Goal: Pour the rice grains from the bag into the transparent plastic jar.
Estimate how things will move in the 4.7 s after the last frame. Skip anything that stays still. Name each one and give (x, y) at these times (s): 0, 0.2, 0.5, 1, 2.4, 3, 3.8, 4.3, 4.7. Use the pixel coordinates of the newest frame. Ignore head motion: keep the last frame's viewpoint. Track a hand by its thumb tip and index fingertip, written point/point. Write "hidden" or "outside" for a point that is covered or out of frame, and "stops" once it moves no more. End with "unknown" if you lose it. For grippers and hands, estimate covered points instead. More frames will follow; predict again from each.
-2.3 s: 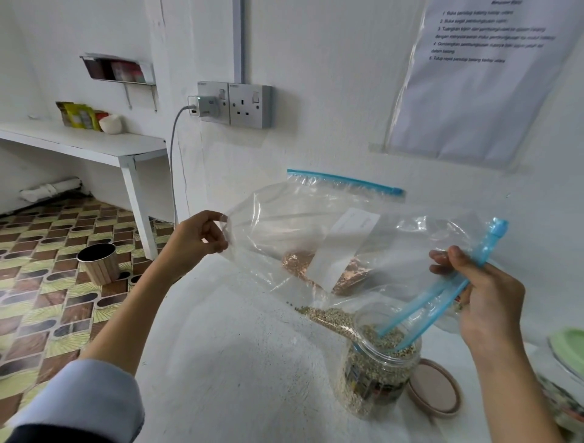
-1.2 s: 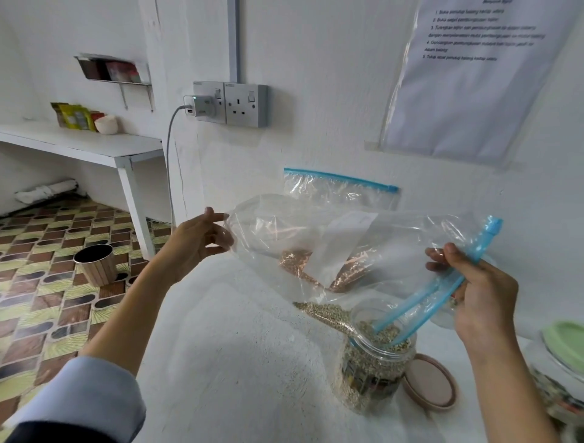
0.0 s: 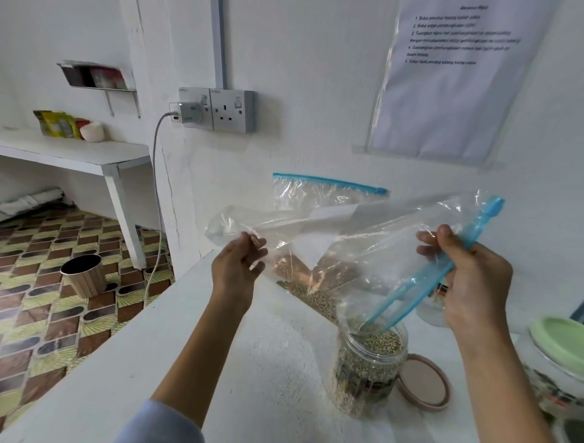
clear rice bag with blue zipper: (360, 253) (363, 254) (372, 246) (367, 253) (372, 248) (385, 239) (396, 235) (398, 231) (379, 228)
left hand: (246, 235)/(256, 239) (242, 223)/(249, 233) (246, 218)/(259, 225) (253, 215)/(260, 220) (269, 180)/(278, 199) (289, 162)/(298, 179) (303, 160)/(313, 178) (308, 155)/(316, 173) (280, 157)/(293, 166)
right hand: (440, 226)/(433, 232) (456, 229)/(445, 236) (465, 227)/(456, 233) (462, 232)/(453, 239) (471, 250)/(459, 249) (472, 255)/(462, 257) (485, 255)/(472, 259) (484, 252)/(477, 255) (480, 222)/(469, 230)

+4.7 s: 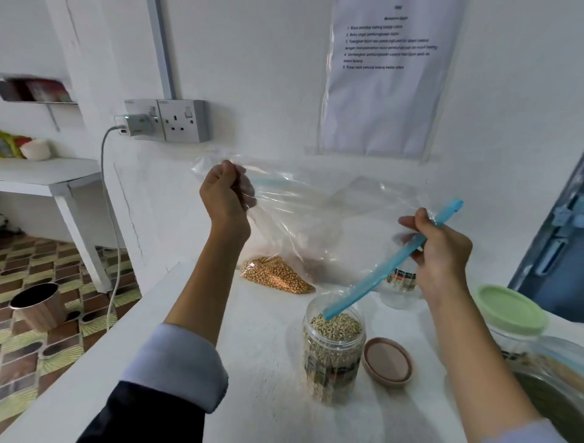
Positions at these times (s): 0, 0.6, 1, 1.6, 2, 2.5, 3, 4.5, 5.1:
clear rice bag with blue zipper: (328, 224) (416, 243) outside outside outside outside outside outside outside
left hand: (229, 164)/(241, 172) (310, 191)/(319, 194) (518, 242)/(477, 193) outside outside outside outside outside outside
right hand: (416, 209)/(407, 218) (553, 211)/(555, 218) outside outside outside outside outside outside outside

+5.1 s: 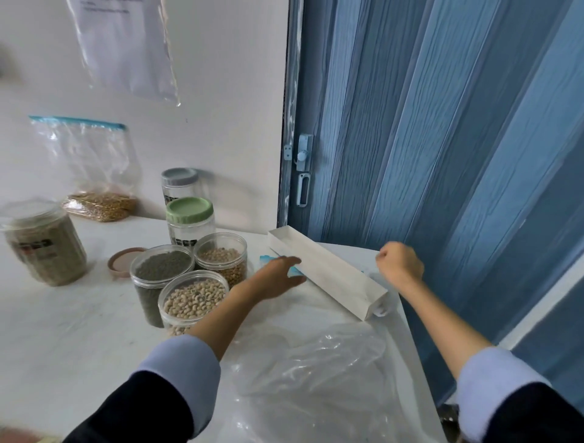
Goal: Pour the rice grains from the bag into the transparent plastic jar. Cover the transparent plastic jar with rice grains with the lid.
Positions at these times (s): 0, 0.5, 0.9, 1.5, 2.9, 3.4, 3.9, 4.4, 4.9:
transparent plastic jar of rice: (46, 243) (46, 243) (46, 243) (40, 242) (14, 247) (24, 249) outside (59, 243) (90, 245)
pink round lid: (125, 262) (125, 262) (125, 262) (124, 261) outside outside (0, 211) (71, 211) (113, 214)
left hand: (305, 277)/(300, 258) (157, 174)/(164, 169) outside/(8, 171) (43, 198)/(61, 194) (14, 200)/(39, 207) (27, 212)/(45, 206) (23, 216)/(41, 211) (90, 219)/(102, 228) (124, 217)/(146, 235)
right hand: (386, 254)/(384, 256) (195, 162)/(192, 161) (65, 241)/(90, 222) (110, 282)/(121, 250) outside/(29, 207) outside outside/(3, 203) (62, 220)/(78, 205) (104, 221)/(125, 209)

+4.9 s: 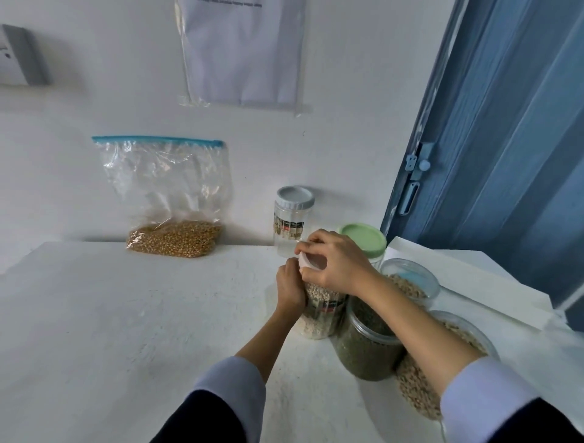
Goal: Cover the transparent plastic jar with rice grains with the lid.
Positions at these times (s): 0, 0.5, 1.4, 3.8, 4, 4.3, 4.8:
empty transparent plastic jar: (291, 226) (288, 228) (255, 285) hidden (196, 310) (186, 321) (184, 309)
gray round lid: (295, 196) (288, 196) (242, 237) (189, 240) (194, 228) (246, 266) (240, 314)
left hand: (298, 259)/(306, 274) (248, 238)/(265, 243) (279, 263)/(249, 239) unknown
right hand: (298, 270)/(294, 249) (296, 211)/(284, 194) (211, 250)/(232, 223) (156, 253)/(170, 227) (169, 231)/(178, 214) (261, 230)/(239, 243) (236, 311)/(256, 300)

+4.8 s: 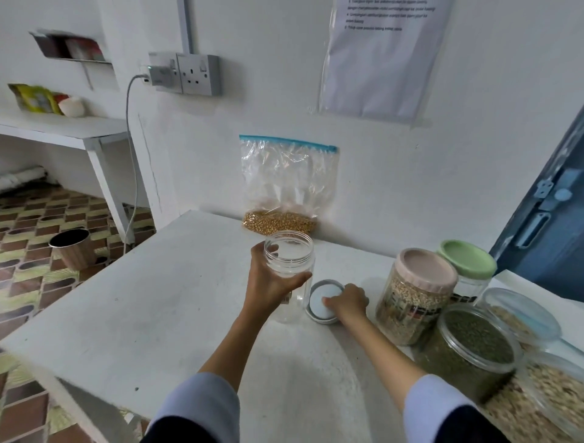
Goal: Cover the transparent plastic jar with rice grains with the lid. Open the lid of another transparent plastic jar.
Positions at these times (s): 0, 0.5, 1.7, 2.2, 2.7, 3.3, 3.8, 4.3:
zip bag of corn kernels: (286, 186) (286, 186) (283, 192) (272, 190) (265, 192) (269, 195) (246, 198) (257, 210)
empty transparent plastic jar: (288, 279) (289, 273) (295, 268) stops
left hand: (309, 276)/(281, 245) (297, 277)/(279, 232) (291, 144)/(300, 153) (307, 151)/(311, 148) (289, 161)/(286, 155) (228, 148)/(226, 148) (210, 114)/(205, 115) (236, 119)/(226, 118)
right hand: (324, 296)/(341, 292) (325, 263)/(338, 262) (340, 149)/(341, 149) (305, 158)/(303, 160) (289, 163)/(288, 165) (304, 149)/(302, 152) (247, 141)/(247, 144) (237, 121)/(256, 141)

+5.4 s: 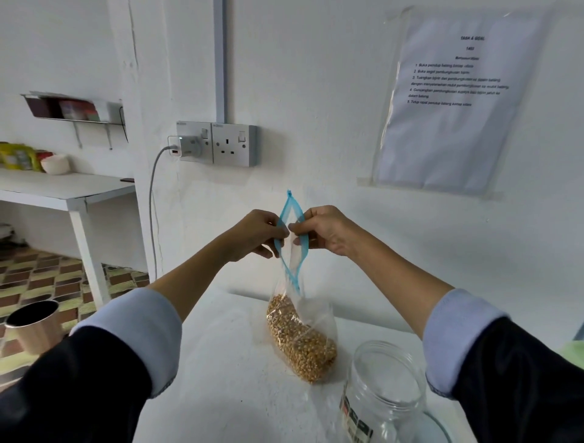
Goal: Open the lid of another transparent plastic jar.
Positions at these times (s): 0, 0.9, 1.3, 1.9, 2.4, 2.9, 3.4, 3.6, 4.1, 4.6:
zip bag of corn kernels: (297, 306) (300, 298) (304, 300) (307, 298) (330, 268) (334, 241) (334, 235) (340, 224) (336, 231) (325, 240)
left hand: (287, 232)/(285, 234) (283, 221)/(273, 226) (292, 217)/(295, 237) (273, 298)/(274, 308) (268, 292)/(279, 300) (243, 261)/(271, 262) (244, 257)/(273, 261) (255, 248)/(261, 246) (228, 187)/(234, 194) (224, 178)/(227, 193)
right hand: (290, 231)/(296, 227) (287, 166)/(298, 214) (286, 208)/(298, 213) (304, 229)/(318, 225) (296, 175)/(306, 178) (310, 142)/(312, 143) (315, 132)/(319, 132) (329, 118)/(331, 123) (392, 131)/(397, 142) (401, 163)/(402, 166)

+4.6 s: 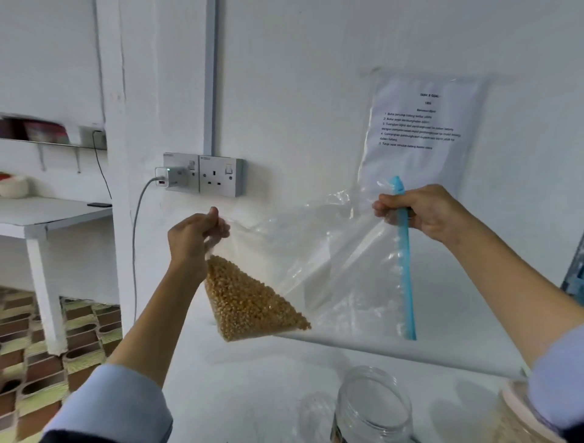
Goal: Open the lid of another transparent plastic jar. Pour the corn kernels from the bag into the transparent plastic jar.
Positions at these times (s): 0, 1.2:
zip bag of corn kernels: (312, 269) (298, 279)
left hand: (215, 211)/(218, 225) (168, 165)/(178, 185)
right hand: (378, 199)/(379, 201) (404, 201)/(400, 208)

